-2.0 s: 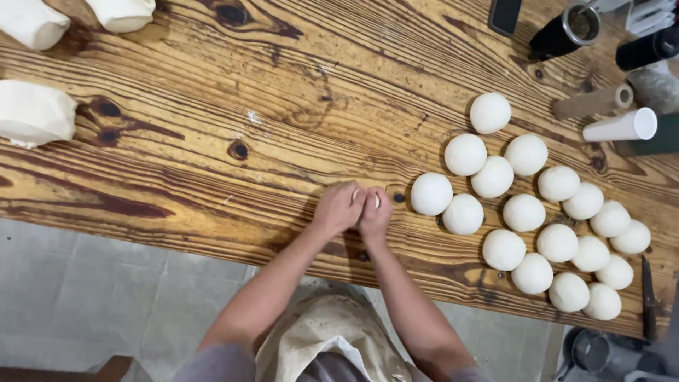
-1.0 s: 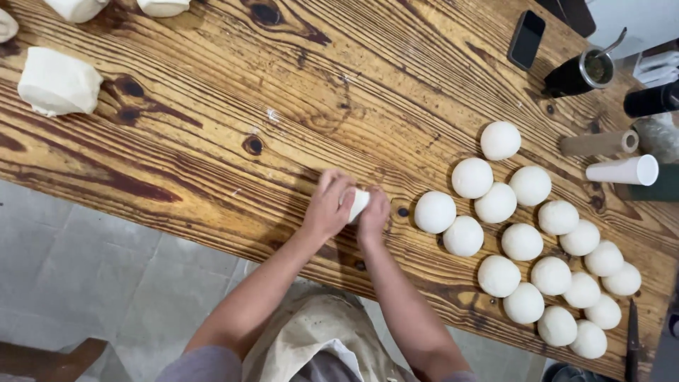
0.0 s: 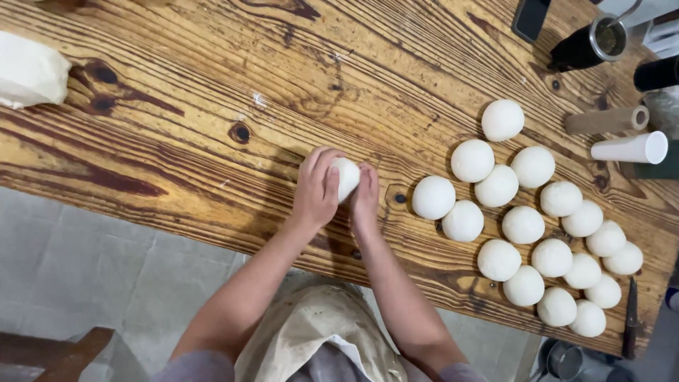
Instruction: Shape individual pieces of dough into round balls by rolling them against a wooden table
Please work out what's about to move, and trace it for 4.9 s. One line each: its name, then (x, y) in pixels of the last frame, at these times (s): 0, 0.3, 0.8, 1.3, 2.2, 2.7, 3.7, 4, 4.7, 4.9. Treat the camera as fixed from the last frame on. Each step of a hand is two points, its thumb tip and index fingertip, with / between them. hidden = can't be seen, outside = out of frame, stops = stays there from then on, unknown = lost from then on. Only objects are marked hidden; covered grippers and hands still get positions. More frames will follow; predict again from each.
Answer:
smooth white dough ball: (343, 178) (328, 187) (348, 181) (347, 221) (354, 171) (328, 167) (336, 191) (320, 169) (323, 162) (320, 173)
left hand: (338, 166)/(346, 158) (319, 173)/(326, 162) (342, 172)/(345, 164) (345, 218)/(349, 210) (350, 168)/(354, 149) (329, 168)/(328, 141) (322, 186)/(326, 164) (311, 167)/(314, 147) (310, 156)/(318, 143) (305, 169)/(311, 156)
right hand: (360, 167)/(350, 161) (355, 178)/(342, 180) (366, 177)/(357, 169) (362, 213)/(352, 214) (370, 169)/(360, 152) (338, 161)/(338, 136) (337, 190)/(339, 169) (325, 169)/(325, 149) (322, 155)/(328, 132) (322, 169)/(318, 152)

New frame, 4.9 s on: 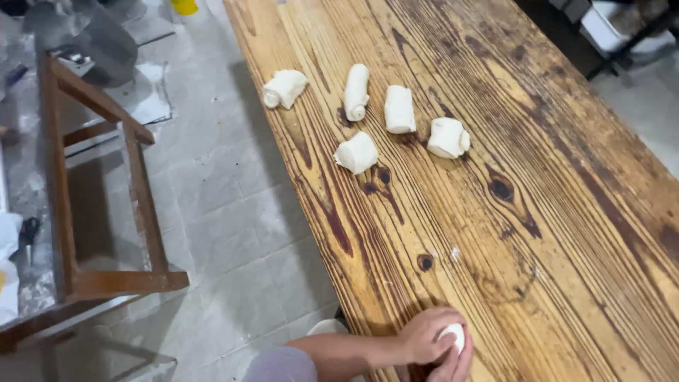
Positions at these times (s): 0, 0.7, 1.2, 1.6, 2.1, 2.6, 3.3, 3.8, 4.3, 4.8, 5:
smooth white dough ball: (452, 338) (426, 331) outside (595, 363) stops
chunky white dough piece: (356, 153) (356, 153) (356, 153) (356, 153) (356, 153) (345, 156) (369, 196) (379, 261) (423, 337) (444, 359) (462, 361)
left hand: (453, 328)/(462, 322) (426, 308)/(438, 302) (475, 304)/(495, 315) (355, 320)/(363, 324) (307, 272)/(315, 275) (263, 204)/(274, 203) (359, 176)/(367, 188) (383, 243)/(378, 254) (428, 318)/(436, 315) (455, 332)/(453, 346) (459, 341)/(454, 351)
right hand: (459, 338)/(464, 322) (439, 331)/(456, 314) outside (480, 381)/(509, 373) (390, 270)/(414, 254) (347, 149)/(360, 146) (386, 200)/(377, 198) (409, 264)/(395, 257) (460, 348)/(438, 334) (476, 361)/(477, 356) (477, 370)/(480, 355)

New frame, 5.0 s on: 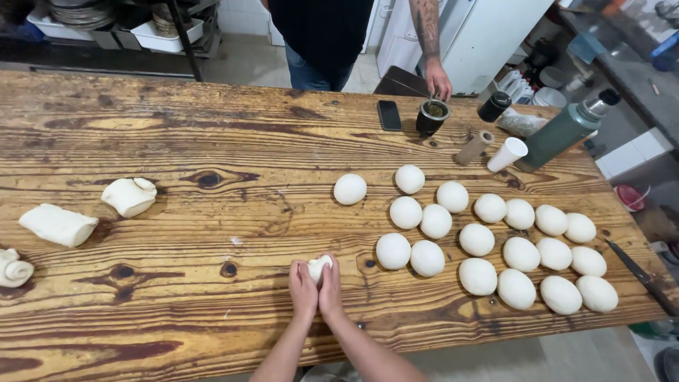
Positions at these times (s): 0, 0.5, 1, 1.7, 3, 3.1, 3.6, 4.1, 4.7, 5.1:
chunky white dough piece: (318, 268) (313, 290) (314, 283) (316, 293) (311, 282) (317, 289) (303, 286) (311, 274) (315, 291) (311, 266)
left hand: (302, 264)/(310, 271) (301, 281)/(306, 294) (308, 275)/(312, 278) (304, 282)/(307, 279) (296, 271)/(304, 267) (306, 275)/(313, 273) (298, 290)/(296, 277) (300, 273)/(303, 265) (312, 283)/(315, 281) (310, 270)/(308, 251)
right hand: (326, 260)/(322, 253) (328, 272)/(319, 280) (326, 271)/(318, 274) (327, 276)/(319, 283) (331, 277)/(318, 272) (329, 282)/(318, 284) (315, 277)/(307, 274) (330, 262)/(318, 263) (326, 279)/(318, 282) (320, 266)/(317, 252)

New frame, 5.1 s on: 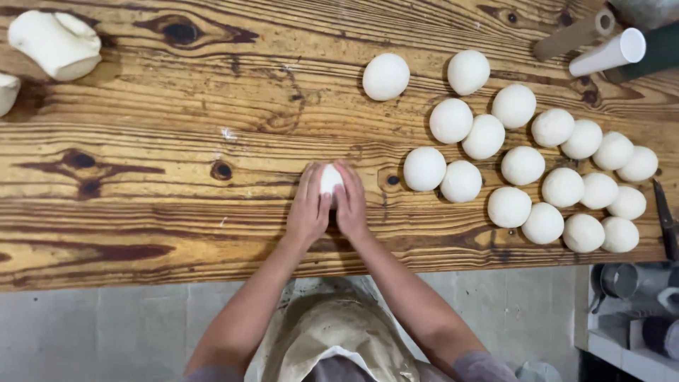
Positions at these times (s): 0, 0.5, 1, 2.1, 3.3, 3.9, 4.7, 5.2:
chunky white dough piece: (330, 183) (312, 193) (304, 179) (303, 143) (293, 131) (457, 171) (415, 38) (422, 45)
left hand: (329, 191)/(328, 166) (310, 188)/(312, 165) (308, 175)/(307, 152) (272, 124)/(298, 104) (277, 114)/(298, 103) (404, 87)/(402, 54) (279, 194)/(270, 177) (224, 232)/(219, 218)
right hand: (341, 183)/(338, 164) (313, 188)/(320, 165) (316, 166)/(317, 146) (303, 132)/(313, 110) (299, 121)/(299, 102) (500, 147)/(479, 129) (400, 15)/outside (322, 181)/(316, 151)

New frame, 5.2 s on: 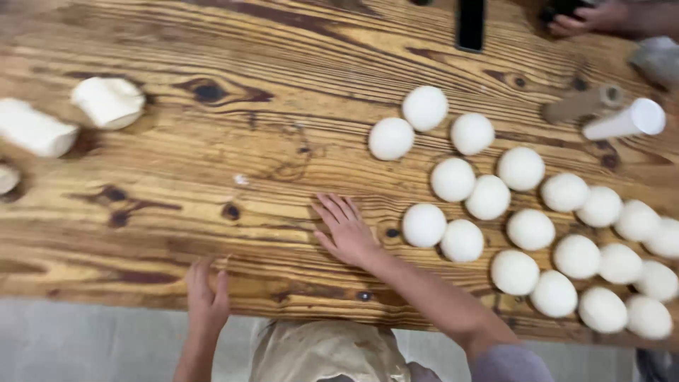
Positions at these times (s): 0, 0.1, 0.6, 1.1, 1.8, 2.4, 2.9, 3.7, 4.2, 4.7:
short folded dough piece: (108, 102) (108, 102) (118, 95) (117, 79) (254, 255) (317, 264) (344, 246) (327, 234) (313, 235) (310, 239)
left hand: (219, 269)/(217, 254) (203, 262)/(192, 249) (150, 108)/(127, 81) (119, 61)/(107, 56) (229, 231)/(258, 220) (306, 258)/(315, 254) (336, 237)/(333, 217) (323, 224)/(318, 234) (304, 215)/(314, 217) (305, 214)/(310, 221)
right hand: (315, 229)/(313, 200) (312, 254)/(309, 225) (316, 251)/(313, 228) (313, 250)/(307, 230) (219, 291)/(274, 233) (339, 258)/(326, 255) (372, 231)/(359, 233) (330, 228)/(328, 229) (327, 214)/(324, 225) (328, 217)/(318, 223)

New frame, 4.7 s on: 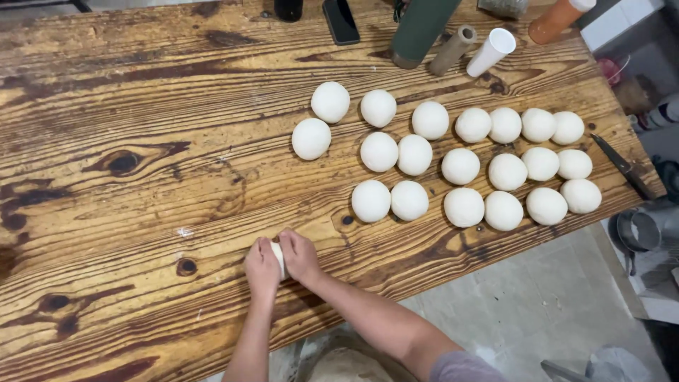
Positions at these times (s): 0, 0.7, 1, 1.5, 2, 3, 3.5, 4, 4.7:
short folded dough piece: (278, 260) (266, 249) (281, 257) (277, 272) (278, 274) (277, 249) (271, 253) (271, 262) (262, 252)
left hand: (261, 238)/(269, 243) (247, 244)/(256, 238) (259, 238)/(273, 239) (267, 254)/(274, 262) (263, 265)/(270, 269) (265, 241)/(271, 245) (256, 242)/(267, 250) (259, 250)/(263, 249) (247, 247)/(251, 234)
right hand: (283, 230)/(277, 241) (285, 229)/(277, 233) (294, 235)/(289, 240) (276, 242)/(282, 258) (275, 249)/(281, 260) (278, 234)/(275, 242) (282, 235)/(274, 242) (273, 237)/(272, 247) (274, 240)/(266, 232)

